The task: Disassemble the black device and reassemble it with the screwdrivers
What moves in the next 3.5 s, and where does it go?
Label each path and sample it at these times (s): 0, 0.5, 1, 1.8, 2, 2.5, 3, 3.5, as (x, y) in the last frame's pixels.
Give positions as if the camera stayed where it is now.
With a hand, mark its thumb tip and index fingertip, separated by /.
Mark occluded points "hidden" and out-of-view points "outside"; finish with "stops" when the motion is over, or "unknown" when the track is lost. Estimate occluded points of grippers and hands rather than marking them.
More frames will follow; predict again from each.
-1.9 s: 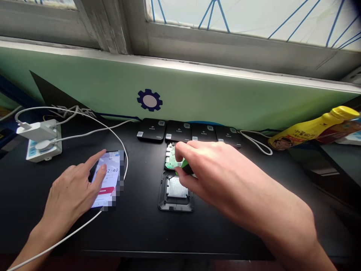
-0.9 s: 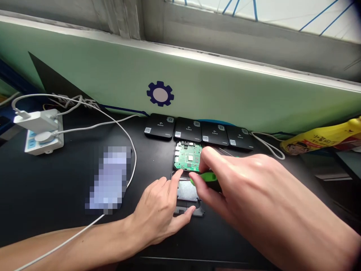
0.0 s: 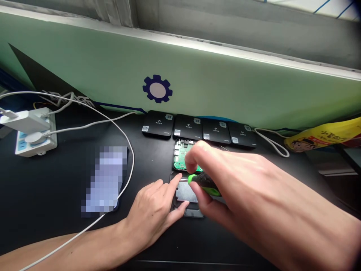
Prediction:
green and black screwdriver: (203, 184) (198, 175) (202, 178) (209, 183) (210, 181) (205, 186) hidden hidden
smartphone with lit screen: (106, 180) (106, 180) (106, 180) (106, 180) (106, 180) (106, 180) (99, 171) (94, 164)
left hand: (182, 200)/(177, 192) (181, 199)/(178, 187) (182, 200)/(176, 190) (183, 198)/(175, 174) (180, 197)/(174, 185) (140, 250)/(151, 247) unknown
right hand: (204, 189)/(196, 188) (196, 180)/(202, 182) unknown

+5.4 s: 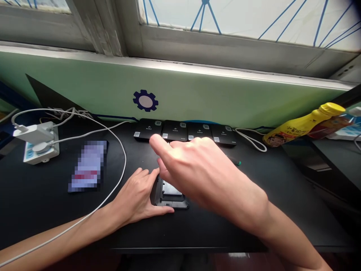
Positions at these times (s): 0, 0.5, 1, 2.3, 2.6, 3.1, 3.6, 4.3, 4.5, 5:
green and black screwdriver: hidden (166, 170) (169, 167) (167, 163) (161, 164) (165, 165) (163, 167) (169, 176) (177, 173) (170, 192)
right hand: (167, 159)/(166, 159) (170, 173)/(166, 174) (158, 172)/(183, 179) (162, 171)/(167, 174) (156, 171)/(162, 175) (162, 172)/(168, 172) (165, 174)/(159, 175) (169, 182)/(168, 190) (180, 183)/(172, 190) (175, 206)/(166, 203)

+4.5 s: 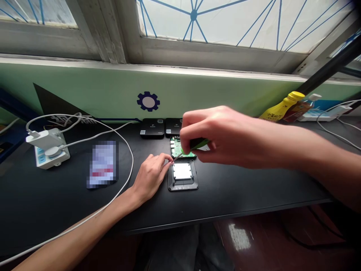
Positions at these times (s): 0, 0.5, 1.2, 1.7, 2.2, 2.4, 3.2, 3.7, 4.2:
green and black screwdriver: (195, 145) (189, 163) (187, 162) (187, 160) (186, 161) (185, 161) (183, 159) (177, 166) (176, 167)
left hand: (171, 162)/(171, 162) (165, 152)/(159, 166) (170, 168)/(166, 170) (170, 168)/(168, 169) stops
right hand: (198, 151)/(193, 157) (195, 172)/(188, 171) (193, 172)/(183, 171) (193, 170)/(186, 169) (191, 168)/(182, 170) (192, 168)/(183, 170) (186, 167)/(185, 166) (184, 165)/(195, 170) (181, 160)/(195, 168)

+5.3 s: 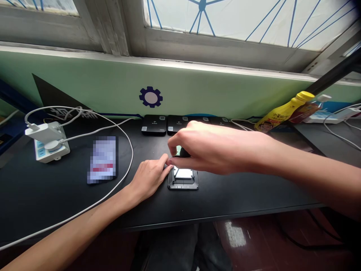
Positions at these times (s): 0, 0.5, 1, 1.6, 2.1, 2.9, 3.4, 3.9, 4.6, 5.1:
green and black screwdriver: (181, 153) (184, 155) (184, 157) (183, 163) (182, 165) (182, 164) (180, 158) (182, 164) (183, 158) (181, 167)
left hand: (169, 165)/(167, 166) (169, 164)/(167, 166) (177, 184)/(171, 169) (177, 187)/(170, 171) stops
right hand: (177, 162)/(182, 160) (182, 162)/(186, 163) (181, 161)/(185, 161) (187, 161)/(194, 168) (187, 162)/(188, 169) (186, 160)/(176, 169) (177, 162)/(186, 165) (184, 158)/(187, 170) (178, 159)/(178, 158) (188, 168)/(174, 170)

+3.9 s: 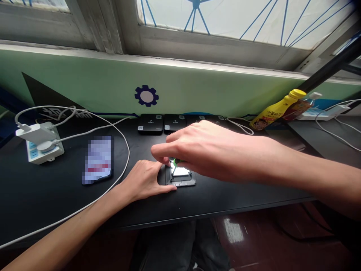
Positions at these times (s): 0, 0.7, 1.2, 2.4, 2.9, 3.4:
right hand: (178, 156)/(182, 167) (173, 156)/(173, 156) (182, 165)/(169, 168) (184, 161)/(174, 165) (179, 161)/(178, 167) (187, 161)/(185, 164)

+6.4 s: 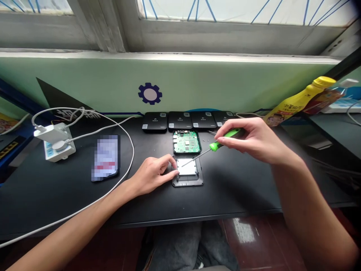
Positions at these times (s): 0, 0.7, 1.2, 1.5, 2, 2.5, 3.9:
green and black screwdriver: (219, 143) (214, 142) (207, 146) (210, 143) (220, 124) (223, 134) (180, 164)
left hand: (176, 172)/(174, 170) (174, 168)/(175, 166) (174, 163)/(173, 161) (170, 158)/(166, 165) (160, 146)/(171, 146) (172, 141)/(190, 142) (162, 133)/(188, 136)
right hand: (216, 141)/(218, 141) (213, 137)/(214, 138) (208, 141)/(209, 141) (211, 138)/(211, 138) (224, 123)/(217, 127) (208, 142)/(204, 145) (183, 155)/(177, 159)

